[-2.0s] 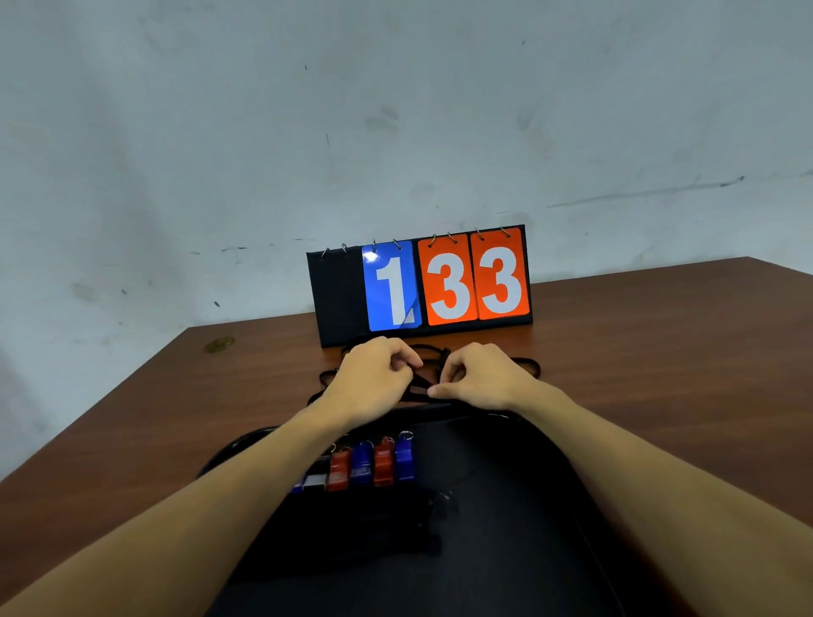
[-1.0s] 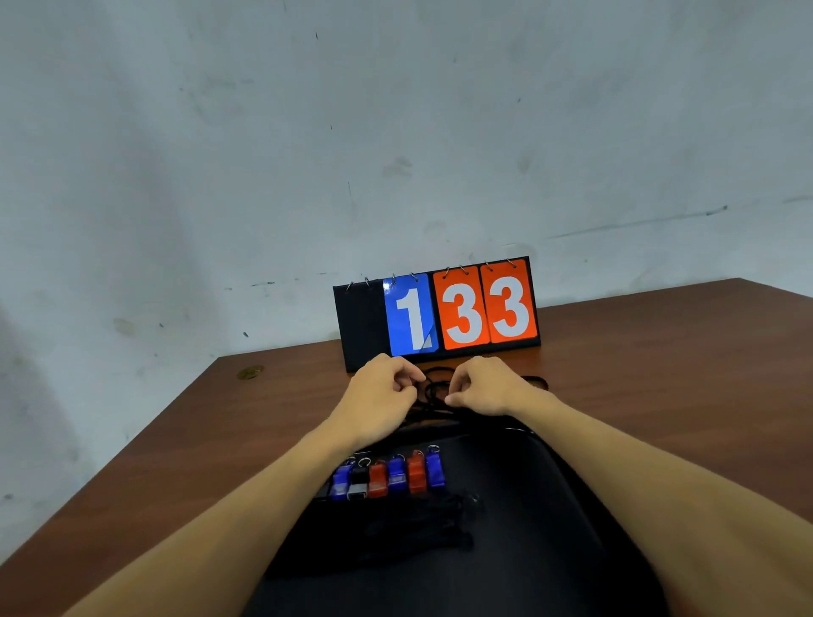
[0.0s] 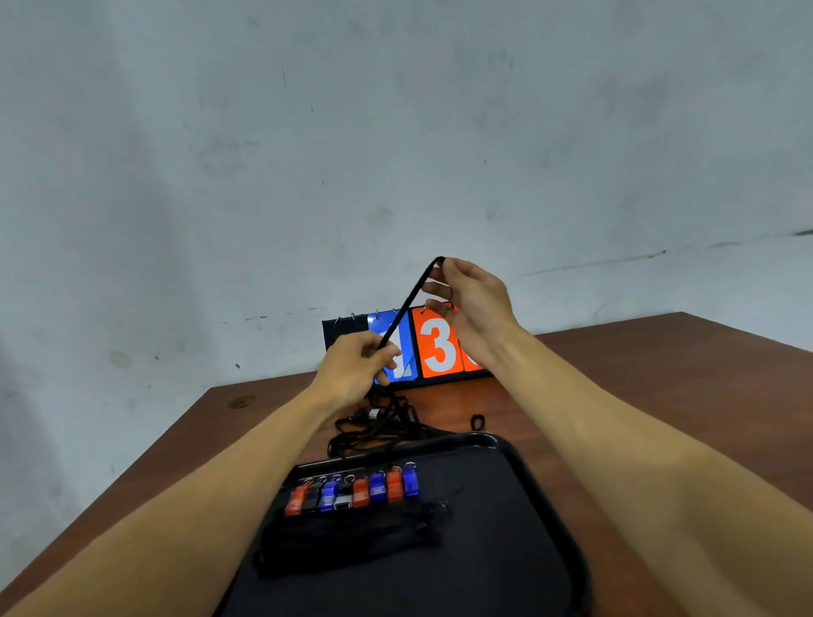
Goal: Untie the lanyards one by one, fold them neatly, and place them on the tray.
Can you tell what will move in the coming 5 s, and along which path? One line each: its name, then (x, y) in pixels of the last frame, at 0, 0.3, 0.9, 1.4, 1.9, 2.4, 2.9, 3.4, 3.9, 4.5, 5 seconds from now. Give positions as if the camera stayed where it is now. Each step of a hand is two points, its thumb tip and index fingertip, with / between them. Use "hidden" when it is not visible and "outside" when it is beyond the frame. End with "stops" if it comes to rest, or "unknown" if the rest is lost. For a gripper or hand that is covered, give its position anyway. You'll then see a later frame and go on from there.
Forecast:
black lanyard: (403, 309) (412, 310) (375, 317) (346, 413) (345, 499) (341, 557) (343, 564) (340, 563) (348, 566) stops
left hand: (394, 345)/(394, 358) (382, 346)/(384, 358) (353, 308)/(369, 323) (278, 386)/(291, 404) (269, 505)/(279, 505) (265, 570)/(269, 563) (264, 575)/(274, 567) (258, 576)/(267, 558) (276, 519)/(290, 507) (350, 405)/(365, 404) (344, 404)/(359, 394)
right hand: (443, 264)/(434, 263) (489, 274)/(481, 270) (411, 368)/(405, 382) (405, 425)/(401, 445) (420, 512)/(417, 502) (411, 559)/(410, 549) (413, 556)/(407, 550) (413, 548)/(406, 542) (418, 502)/(411, 499) (406, 435)/(393, 422) (383, 407)/(380, 408)

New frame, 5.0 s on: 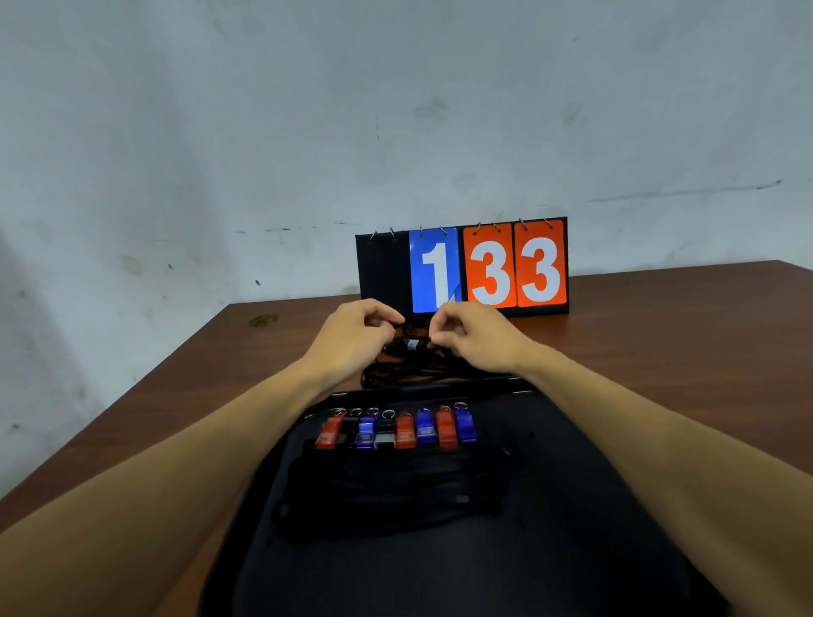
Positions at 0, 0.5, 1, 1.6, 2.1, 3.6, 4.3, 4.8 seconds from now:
black lanyard: (429, 350) (473, 272) (523, 246) (500, 235) (463, 266) (448, 285) (461, 266) (476, 255)
left hand: (388, 329)/(406, 319) (470, 323)/(447, 259) (490, 288)/(484, 303) (486, 199)/(497, 208) (432, 226)/(439, 238) (416, 248)/(427, 250) (442, 225)/(455, 235) (462, 227)/(473, 241)
right hand: (432, 337)/(430, 337) (513, 230)/(510, 233) (628, 225)/(634, 204) (499, 288)/(507, 256) (488, 296)/(490, 321) (478, 342)/(482, 340) (490, 252)/(470, 259) (488, 284)/(473, 307)

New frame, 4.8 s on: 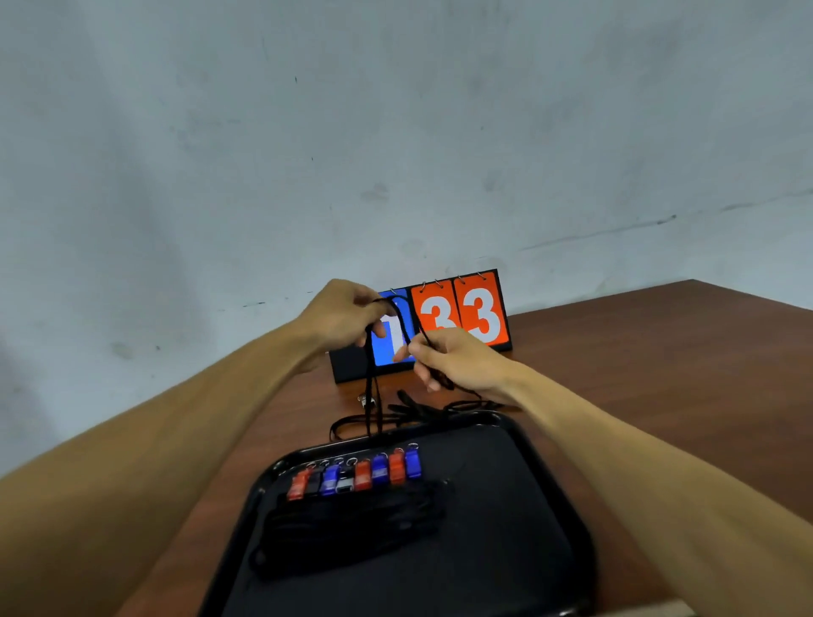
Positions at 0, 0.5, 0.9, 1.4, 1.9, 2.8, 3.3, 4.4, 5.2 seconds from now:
black lanyard: (396, 324) (391, 355) (376, 396) (354, 427) (365, 449) (352, 490) (342, 550) (345, 549) (353, 567)
left hand: (382, 304)/(393, 313) (375, 309)/(390, 317) (320, 381)/(330, 387) (295, 426)/(310, 422) (313, 470)/(317, 467) (263, 520)/(285, 511) (258, 576)/(269, 566) (261, 567)/(263, 572) (287, 542)/(289, 509)
right hand: (409, 346)/(399, 365) (373, 419)/(377, 440) (412, 412)/(422, 461) (403, 424)/(391, 437) (417, 433)/(411, 428) (429, 483)/(413, 473) (411, 543)/(404, 539) (412, 538)/(410, 532) (430, 510)/(418, 499)

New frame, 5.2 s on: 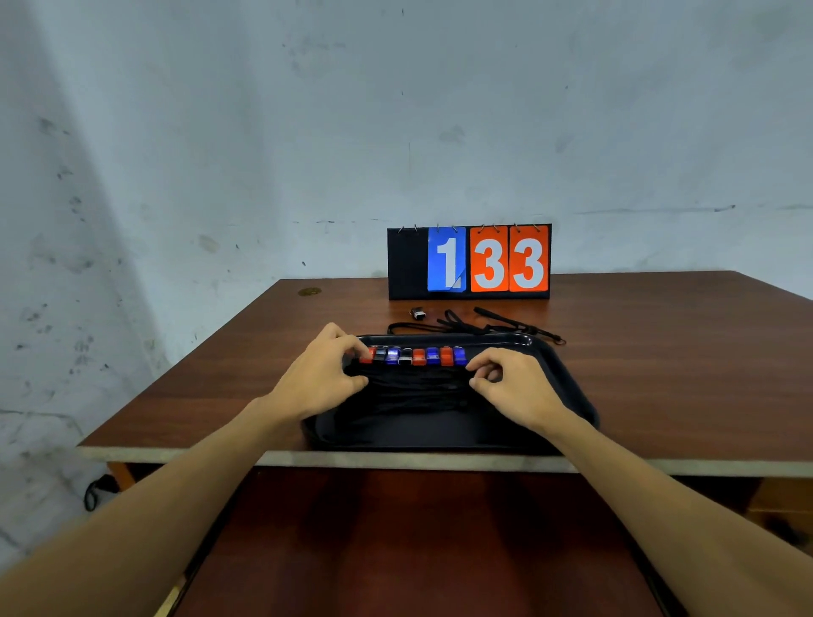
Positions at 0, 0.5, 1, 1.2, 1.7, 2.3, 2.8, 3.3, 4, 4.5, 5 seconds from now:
black lanyard: (514, 323) (514, 323) (514, 323) (496, 304) (523, 246) (559, 230) (480, 251) (461, 319) (495, 307) (492, 243) (491, 174)
left hand: (369, 378)/(371, 357) (432, 332)/(442, 332) (478, 307)/(480, 310) (479, 303)/(482, 306) (478, 263)/(482, 278) (493, 182)/(494, 200) (413, 216)/(423, 222) (410, 302)/(413, 313) (498, 263)/(508, 284) (451, 242)/(459, 280) (446, 190)/(469, 213)
right hand: (474, 381)/(467, 371) (513, 338)/(504, 335) (511, 307)/(514, 312) (496, 319)/(505, 323) (513, 232)/(510, 236) (507, 214)/(505, 225) (497, 282)/(486, 282) (478, 243)/(456, 252) (547, 183)/(523, 176) (601, 228)/(577, 209) (480, 266)/(462, 266)

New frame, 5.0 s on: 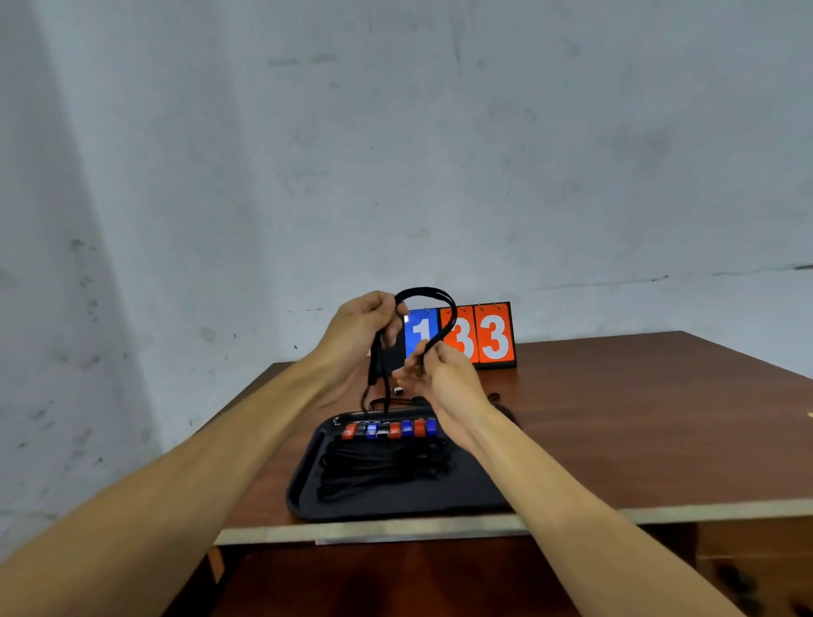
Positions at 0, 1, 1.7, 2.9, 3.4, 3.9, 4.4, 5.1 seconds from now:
black lanyard: (413, 294) (375, 362) (376, 440) (382, 480) (386, 472) (388, 482) stops
left hand: (391, 300)/(407, 316) (340, 319)/(357, 323) (326, 424)/(333, 423) (327, 474)/(331, 476) (340, 465)/(334, 468) (336, 447)/(330, 454) (407, 390)/(412, 390) (430, 376)/(437, 367)
right hand: (426, 351)/(410, 353) (397, 377)/(390, 395) (426, 456)/(420, 454) (436, 472)/(432, 473) (436, 467)/(435, 464) (435, 458)/(435, 455) (466, 399)/(462, 398) (448, 398)/(452, 403)

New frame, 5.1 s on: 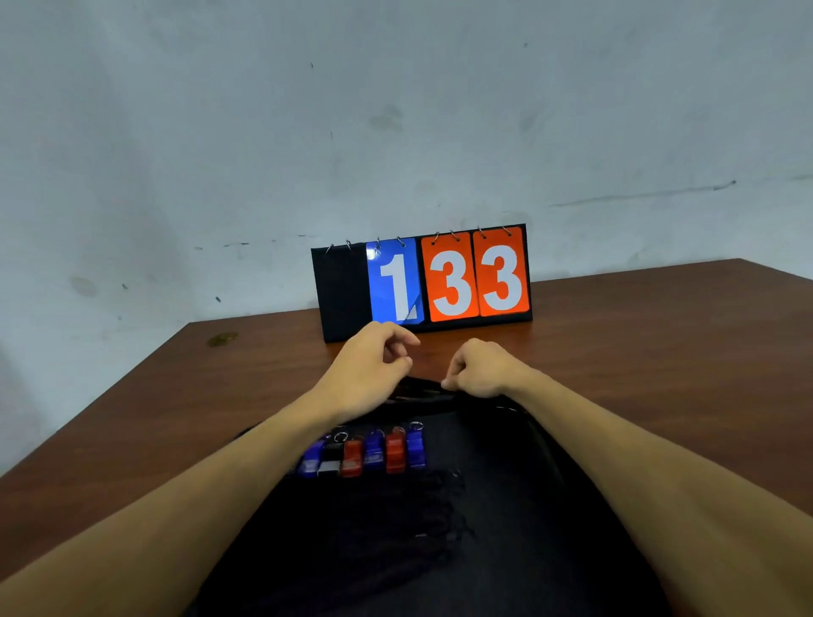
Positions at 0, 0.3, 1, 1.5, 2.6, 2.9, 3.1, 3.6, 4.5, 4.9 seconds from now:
black lanyard: (429, 384) (435, 320) (388, 342) (376, 293) (339, 486) (310, 545) (325, 528) (303, 597) (299, 614) (310, 611)
left hand: (410, 356)/(421, 340) (385, 337)/(402, 316) (429, 302)/(420, 271) (360, 291)/(405, 344) (255, 412)/(306, 438) (233, 481)/(266, 478) (233, 532)/(265, 509) (199, 602)/(204, 594) (195, 609)/(200, 605) (210, 594)/(209, 582)
right hand: (439, 381)/(445, 387) (462, 286)/(458, 292) (420, 215)/(410, 231) (536, 224)/(490, 237) (406, 459)/(416, 546) (404, 474)/(380, 506) (436, 488)/(398, 495) (442, 548)/(421, 536) (427, 584)/(409, 570) (430, 580)/(418, 569)

